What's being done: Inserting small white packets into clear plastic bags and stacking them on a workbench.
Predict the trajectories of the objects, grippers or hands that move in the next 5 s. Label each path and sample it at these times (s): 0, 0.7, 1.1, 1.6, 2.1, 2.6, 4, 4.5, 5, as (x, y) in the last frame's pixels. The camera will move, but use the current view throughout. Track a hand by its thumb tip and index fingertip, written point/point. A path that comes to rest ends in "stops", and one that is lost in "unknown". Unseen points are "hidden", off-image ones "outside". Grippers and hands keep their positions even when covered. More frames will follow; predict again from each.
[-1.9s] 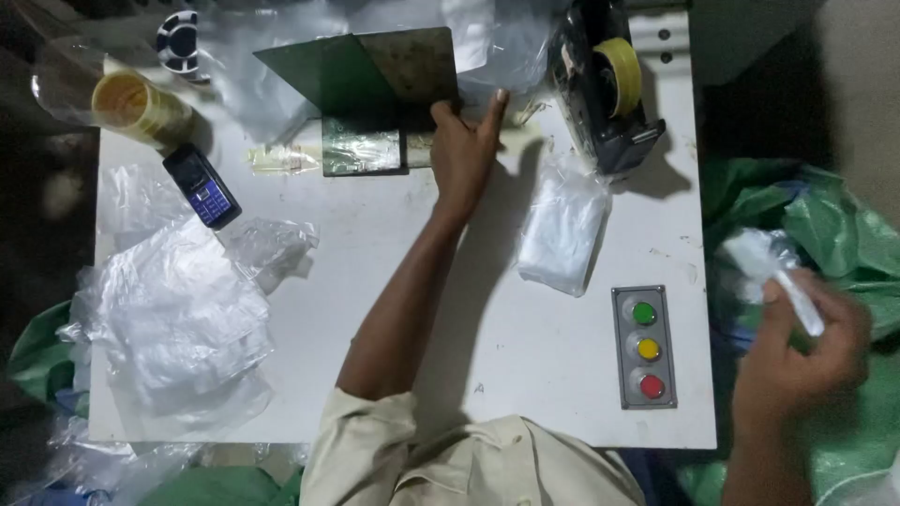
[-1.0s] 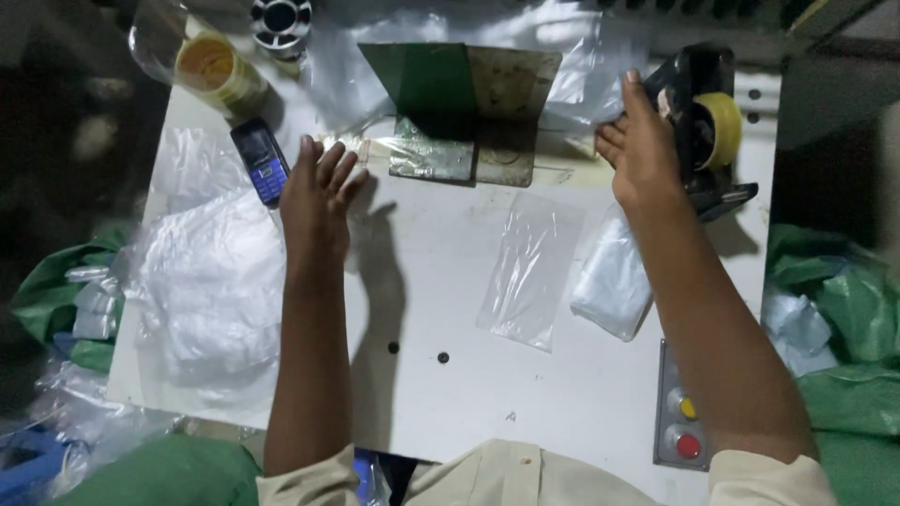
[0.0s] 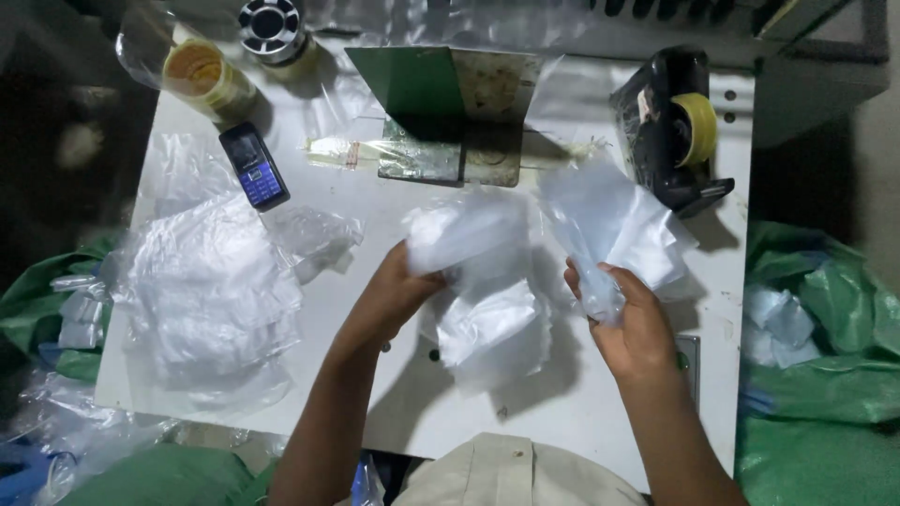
bundle of whitish plastic pouches: (616, 239) (543, 339) (486, 324) (508, 468) (487, 405) (537, 371) (434, 420) (394, 389) (390, 407)
bundle of whitish plastic pouches: (475, 274) (463, 289) stops
clear plastic wrapper bag: hidden hidden hidden hidden hidden (257, 284) (386, 412) (396, 382) (390, 399)
left hand: (468, 287)/(456, 246) (534, 374)/(537, 357) (483, 398)/(465, 387) (490, 458)/outside (466, 427)/(467, 383) (256, 281)/(257, 300) (419, 404)/(410, 396) (400, 403)/(384, 387) (386, 394)/(364, 369)
right hand: (603, 267)/(590, 260) (702, 400)/(612, 323) (560, 392)/(548, 324) outside/(497, 457) (493, 438)/(496, 390) (524, 383)/(533, 345) (440, 405)/(438, 367) (451, 364)/(443, 340) (408, 386)/(393, 359)

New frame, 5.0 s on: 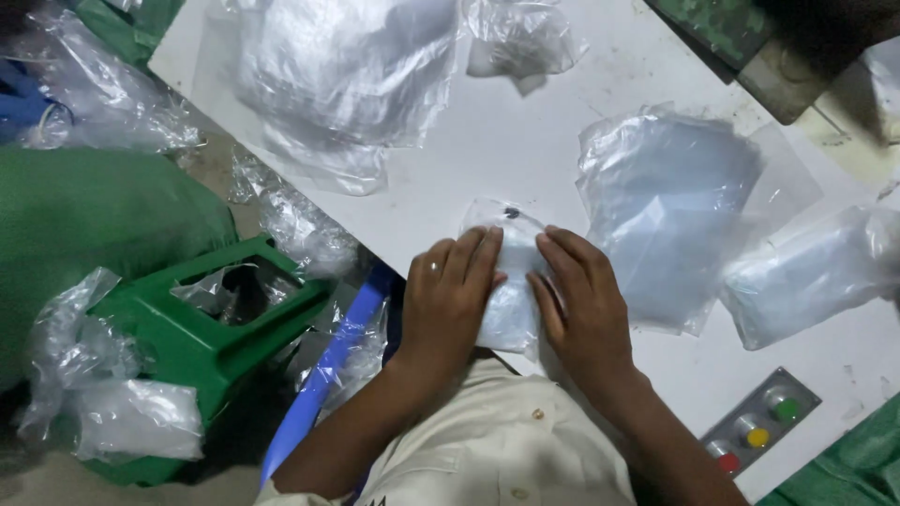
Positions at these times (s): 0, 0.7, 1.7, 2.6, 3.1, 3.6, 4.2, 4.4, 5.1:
bundle of whitish plastic pouches: (509, 288) (522, 317) (560, 286) (595, 293) (641, 397) hidden hidden hidden hidden
bundle of whitish plastic pouches: (664, 214) (664, 214) (664, 214) (664, 214) (664, 214) (668, 205) (673, 227) (669, 237) (611, 430)
clear plastic wrapper bag: (509, 278) (522, 317) (560, 286) (595, 293) (641, 397) hidden hidden hidden hidden
left hand: (505, 270)/(496, 229) (524, 299)/(505, 288) (524, 309)/(520, 312) (606, 359)/(602, 349) (636, 369)/(624, 357) (702, 236)/(706, 216) (694, 246)/(664, 217) (663, 192)/(615, 136) (552, 453)/(597, 451)
right hand: (534, 275)/(541, 238) (536, 303)/(539, 283) outside (809, 328)/(791, 345) (634, 370)/(648, 331) unknown

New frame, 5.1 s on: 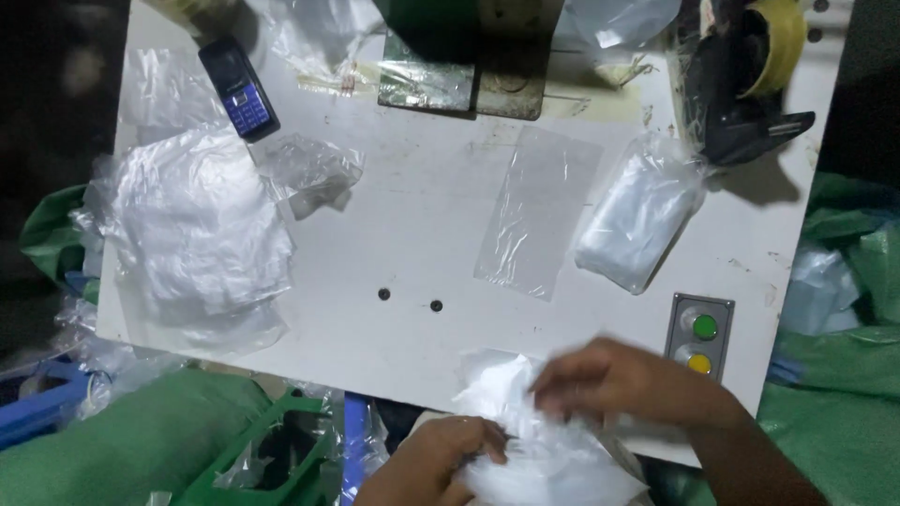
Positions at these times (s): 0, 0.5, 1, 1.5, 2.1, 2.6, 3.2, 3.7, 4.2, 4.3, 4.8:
bundle of whitish plastic pouches: (527, 436) (512, 413) (521, 397) (500, 346) (546, 333) (488, 349) (480, 324) (484, 316) (498, 294) (500, 300) (514, 337)
clear plastic wrapper bag: hidden hidden hidden hidden (233, 240) (413, 308) (433, 305) (480, 316) (496, 294) (497, 300) (511, 335)
left hand: (465, 484)/(500, 464) (459, 468)/(485, 445) (483, 407)/(443, 443) (475, 362)/(486, 356) (234, 236)/(233, 247) (441, 321)/(438, 326) (492, 320)/(481, 332) (550, 372)/(534, 360) (507, 325)/(494, 283) (500, 306)/(486, 279) (507, 326)/(495, 317)
right hand: (556, 407)/(533, 393) (536, 400)/(518, 410) (554, 396)/(565, 337) (494, 390)/(511, 333) (520, 342)/(527, 317) (483, 356)/(486, 322) (506, 367)/(488, 322) (526, 360)/(524, 369) (519, 306)/(532, 287) (522, 295)/(521, 274) (515, 358)/(526, 295)

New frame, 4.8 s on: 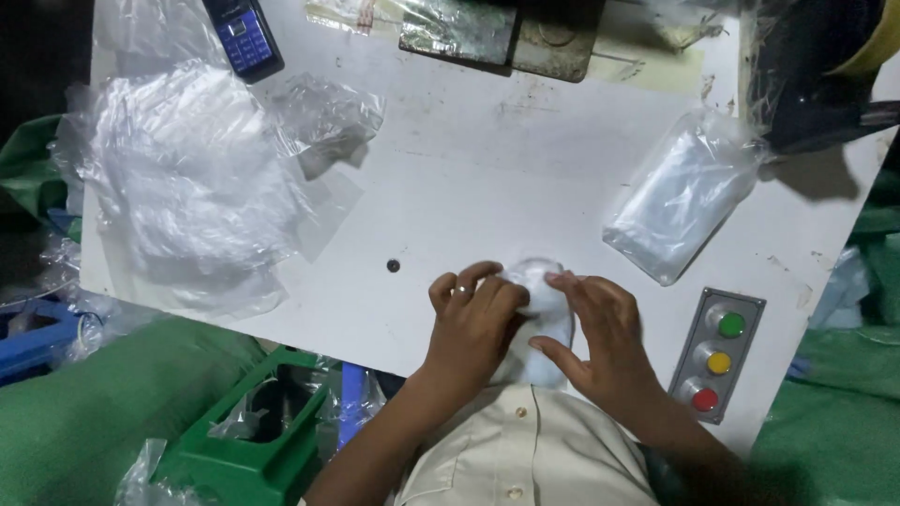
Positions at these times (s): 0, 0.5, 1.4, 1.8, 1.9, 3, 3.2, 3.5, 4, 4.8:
white packet in clear bag: (682, 197) (682, 197) (682, 197) (682, 197) (682, 197) (616, 241) (607, 242) (584, 314) (553, 355) (513, 269)
bundle of whitish plastic pouches: (537, 320) (529, 346) (522, 308) (538, 295) (550, 296) hidden hidden hidden hidden hidden
clear plastic wrapper bag: (537, 320) (529, 346) (522, 308) (538, 295) (550, 296) hidden hidden hidden hidden hidden
left hand: (534, 311)/(521, 300) (515, 326)/(508, 313) (520, 344)/(515, 352) (546, 348)/(540, 353) (559, 346)/(554, 353) (641, 220)/(635, 196) (612, 241)/(613, 209) (583, 293)/(592, 282) (559, 328)/(547, 316) (535, 320)/(529, 324)
right hand: (538, 343)/(558, 280) (544, 325)/(547, 310) (876, 62)/(873, 97) (812, 178)/(831, 204) (766, 218)/(764, 245) (726, 339)/(790, 304) (555, 360)/(582, 289) (589, 347)/(646, 279) (581, 341)/(582, 326) (881, 63)/(883, 96)

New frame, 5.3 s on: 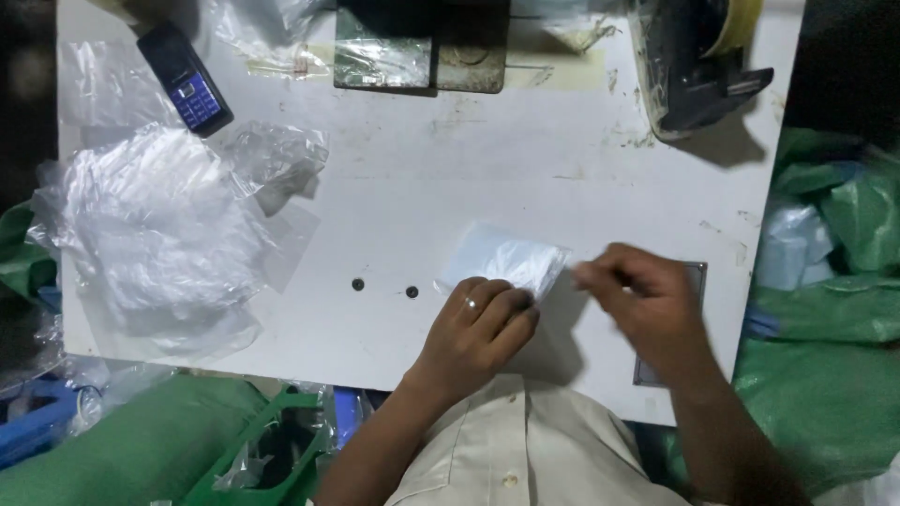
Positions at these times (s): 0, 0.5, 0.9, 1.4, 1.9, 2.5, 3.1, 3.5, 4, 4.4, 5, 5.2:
white packet in clear bag: (506, 264) (588, 290) (606, 263) stops
bundle of whitish plastic pouches: outside outside outside outside (662, 203) (734, 293) (585, 281) (631, 420) (520, 397) (518, 382) (549, 341) (541, 331)
bundle of whitish plastic pouches: (267, 25) (267, 25) (267, 25) outside (443, 217) (424, 222) stops
left hand: (531, 306)/(529, 309) (528, 259)/(515, 242) outside/(231, 16) outside (433, 236)/(365, 168) (604, 289)/(627, 282) (542, 338)/(509, 319) (533, 400)/(537, 383) (484, 397)/(459, 408) (483, 410)/(488, 395) (275, 260)/(263, 268) (279, 267)/(275, 271)
right hand: (586, 274)/(588, 288) (587, 258)/(601, 226) outside outside (673, 211)/(729, 205) (727, 384)/(777, 264) (599, 296)/(607, 265) (638, 427)/(640, 384) (531, 440)/(523, 390) (511, 425)/(547, 341) (540, 353)/(545, 334) (529, 346)/(544, 316)

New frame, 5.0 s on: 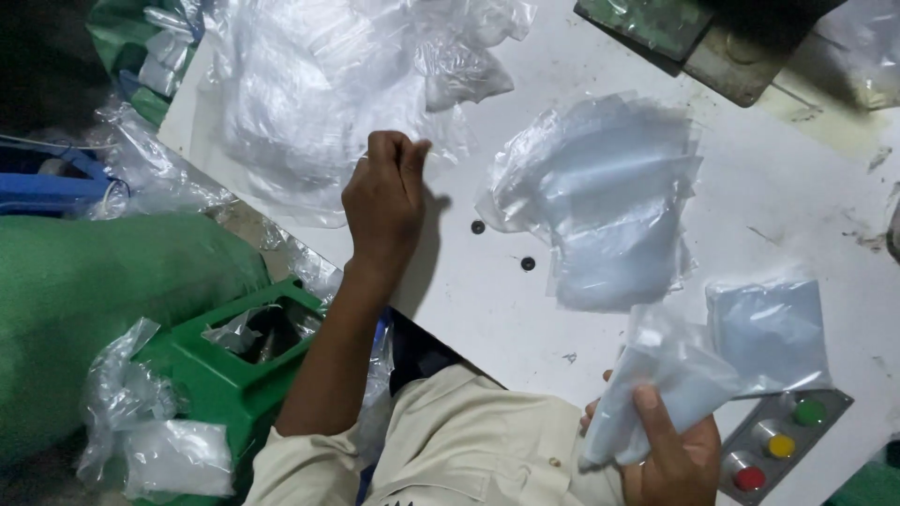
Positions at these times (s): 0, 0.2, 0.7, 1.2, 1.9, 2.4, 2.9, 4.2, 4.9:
bundle of whitish plastic pouches: (658, 382) (664, 369) (612, 382) (608, 354) (496, 319) (515, 292) (476, 299) (479, 340) (520, 325)
clear plastic wrapper bag: (415, 124) (414, 134) (433, 193) (537, 325) (488, 301) (515, 292) (476, 292) (479, 340) (520, 325)
left hand: (432, 151)/(408, 152) (426, 159)/(416, 162) (463, 237)/(465, 230) (524, 296)/(524, 320) (522, 323)/(518, 313) (498, 333)/(500, 304) (477, 286)/(463, 255) (454, 345)/(446, 341) (530, 379)/(519, 372)
right hand: (647, 390)/(647, 371) (646, 378)/(664, 355) (604, 394)/(630, 362) (594, 357)/(615, 329) (539, 384)/(529, 339) (557, 320)/(559, 291) (487, 325)/(484, 279) (758, 279)/(769, 263) outside

